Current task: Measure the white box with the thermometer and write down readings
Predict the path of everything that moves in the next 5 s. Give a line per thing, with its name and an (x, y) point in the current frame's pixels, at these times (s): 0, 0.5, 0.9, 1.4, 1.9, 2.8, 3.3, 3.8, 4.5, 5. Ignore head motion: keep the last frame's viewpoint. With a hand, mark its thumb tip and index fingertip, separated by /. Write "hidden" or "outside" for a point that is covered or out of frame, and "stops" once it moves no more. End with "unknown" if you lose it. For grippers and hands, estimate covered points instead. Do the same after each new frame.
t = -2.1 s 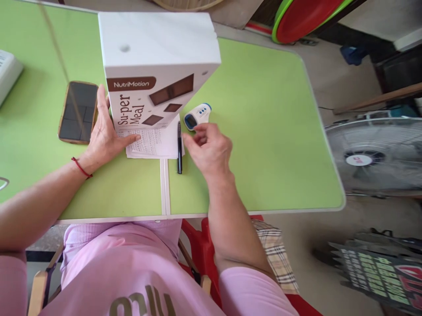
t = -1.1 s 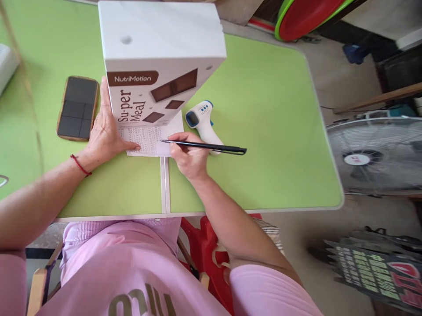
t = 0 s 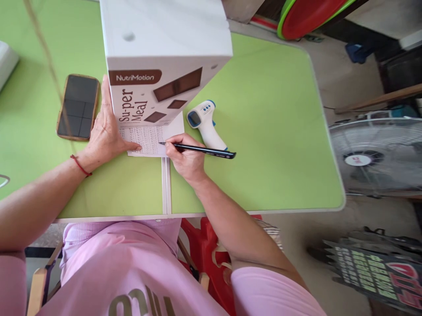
black pen: (198, 148) (201, 148) (200, 148) (201, 148) (205, 146) (203, 146) (204, 146) (207, 152) (173, 178) (173, 178)
white and blue infrared thermometer: (206, 125) (206, 125) (206, 125) (206, 125) (206, 125) (206, 125) (206, 125) (206, 125) (204, 120) (223, 119)
left hand: (143, 155)/(122, 88) (143, 155)/(123, 91) (142, 155)/(122, 90) (142, 154)/(121, 86) (142, 155)/(123, 93) (140, 154)/(123, 93) (141, 154)/(121, 91) (140, 153)/(120, 90) (134, 122)/(104, 64) (133, 123)/(122, 87)
right hand: (167, 144)/(166, 147) (168, 143)/(168, 146) (168, 143)/(168, 147) (168, 143)/(169, 145) (173, 141)/(170, 145) (172, 141)/(171, 145) (172, 141)/(172, 145) (178, 137)/(176, 135) (189, 133)/(203, 116) (201, 133)/(188, 124)

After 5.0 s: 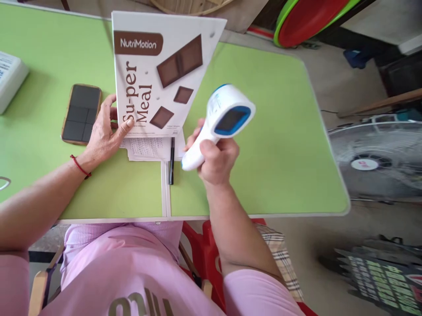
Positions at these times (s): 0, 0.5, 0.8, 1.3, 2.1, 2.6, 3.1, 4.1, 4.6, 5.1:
black pen: (172, 161) (172, 161) (172, 161) (172, 161) (172, 161) (172, 161) (178, 158) (200, 155) (195, 154) (193, 154)
white and blue infrared thermometer: (219, 125) (168, 145) (168, 145) (170, 144) (223, 118) (198, 128) (200, 132) stops
left hand: (134, 129)/(124, 96) (132, 129)/(124, 97) (132, 129)/(124, 97) (133, 130)/(124, 95) (133, 132)/(122, 93) (136, 131)/(120, 87) (144, 152)/(119, 101) (137, 157)/(122, 104) (140, 157)/(122, 106) (137, 156)/(123, 107)
right hand: (199, 138)/(187, 129) (158, 159)/(158, 159) (157, 159)/(158, 161) (160, 158)/(158, 160) (198, 140)/(197, 134) (187, 137)/(198, 132) (173, 149)/(172, 139) (166, 146)/(168, 149) (164, 148)/(165, 151) (165, 148)/(165, 152)

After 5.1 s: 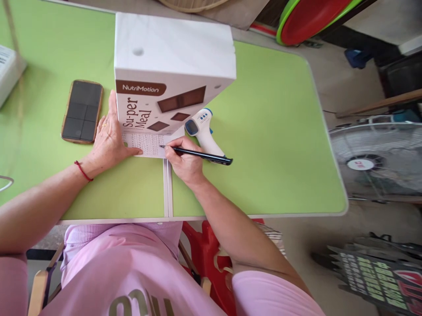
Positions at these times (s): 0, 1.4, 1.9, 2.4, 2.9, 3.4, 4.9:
white NutriMotion Super Meal box: (170, 74) (169, 72) (169, 72) (168, 71) (169, 72) (166, 74) (162, 81)
white and blue infrared thermometer: (204, 132) (204, 132) (204, 132) (204, 132) (204, 132) (204, 132) (176, 152)
left hand: (138, 154)/(124, 103) (144, 155)/(127, 100) (142, 154)/(126, 102) (143, 155)/(127, 101) (144, 156)/(127, 101) (144, 137)/(118, 83) (142, 125)/(134, 108)
right hand: (167, 147)/(167, 150) (167, 145)/(170, 149) (171, 145)/(174, 148) (171, 145)/(174, 149) (169, 144)/(172, 149) (188, 139)/(178, 134) (162, 169)/(160, 164)

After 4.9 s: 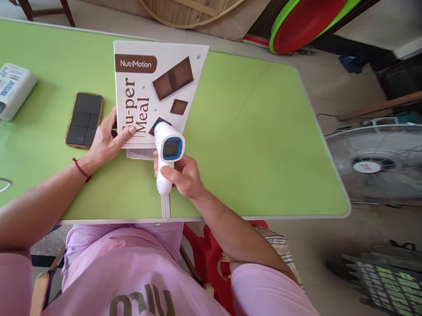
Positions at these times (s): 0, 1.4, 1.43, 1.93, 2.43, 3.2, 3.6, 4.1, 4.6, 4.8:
white NutriMotion Super Meal box: (156, 92) (159, 106) (159, 108) (163, 103) (134, 67) (171, 104) (178, 120) (170, 114) (178, 111) (180, 109)
black pen: hidden (171, 171) (171, 171) (172, 172) (196, 153) (182, 183) (220, 212) (213, 205) (193, 191) (191, 196)
white and blue infrared thermometer: (167, 154) (200, 134) (201, 134) (212, 154) stops
white paper sheets with handwriting: (142, 154) (142, 154) (142, 154) (142, 154) (142, 154) (146, 183) (149, 177) stops
left hand: (139, 131)/(133, 115) (135, 141)/(128, 119) (136, 143)/(128, 119) (140, 144)/(127, 118) (125, 123)/(118, 106) (139, 151)/(131, 124) (144, 165)/(138, 135) (144, 178)/(130, 130) (143, 190)/(135, 135) (143, 192)/(136, 136)
right hand: (157, 170)/(157, 167) (196, 142)/(204, 133) (196, 142)/(202, 134) (168, 164)/(175, 154) (189, 135)/(188, 132) (168, 182)/(168, 175) (211, 213)/(219, 184) (226, 205)/(202, 177) (171, 182)/(165, 185) (162, 185)/(164, 186)

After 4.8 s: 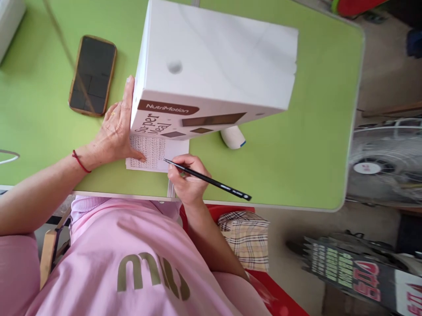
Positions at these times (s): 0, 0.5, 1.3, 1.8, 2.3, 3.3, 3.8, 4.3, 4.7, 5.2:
white NutriMotion Super Meal box: (210, 73) (212, 74) (217, 75) (216, 76) (216, 76) (215, 76) (207, 77) (194, 85) (175, 78) (172, 88)
black pen: (208, 179) (201, 180) (201, 180) (202, 180) (201, 181) (206, 179) (212, 192) (193, 164) stops
white and blue infrared thermometer: (232, 136) (232, 136) (232, 136) (232, 136) (232, 136) (232, 136) (232, 136) (225, 132) (241, 105) (186, 164)
left hand: (148, 169)/(147, 105) (149, 168)/(147, 103) (149, 166)/(148, 105) (150, 166)/(149, 102) (146, 167)/(148, 104) (142, 165)/(146, 98) (151, 159)/(146, 104) (152, 143)/(141, 100) (149, 125)/(133, 103) (149, 127)/(130, 94)
right hand: (170, 164)/(172, 165) (166, 165)/(166, 169) (167, 164)/(169, 169) (167, 164)/(169, 169) (168, 165)/(169, 171) (171, 163)/(172, 169) (185, 161)/(182, 159) (207, 135)/(209, 123) (220, 121)/(235, 110) (167, 178)/(166, 169)

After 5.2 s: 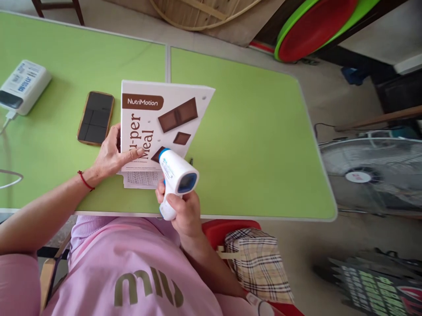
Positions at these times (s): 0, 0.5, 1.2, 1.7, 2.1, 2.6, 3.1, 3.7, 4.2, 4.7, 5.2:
white NutriMotion Super Meal box: (161, 124) (162, 124) (164, 114) (166, 107) (166, 106) (168, 101) (173, 103) stops
black pen: (191, 162) (191, 162) (191, 162) (191, 162) (191, 162) (198, 190) (192, 196) (184, 196) stops
white and blue infrared thermometer: (175, 180) (170, 179) (228, 151) (204, 144) (207, 150) stops
right hand: (163, 193)/(162, 187) (156, 190)/(153, 190) (205, 162)/(208, 156) (197, 152)/(210, 147) (182, 176)/(195, 169) (193, 187)/(200, 174) (166, 185)/(167, 183) (163, 186)/(163, 189) stops

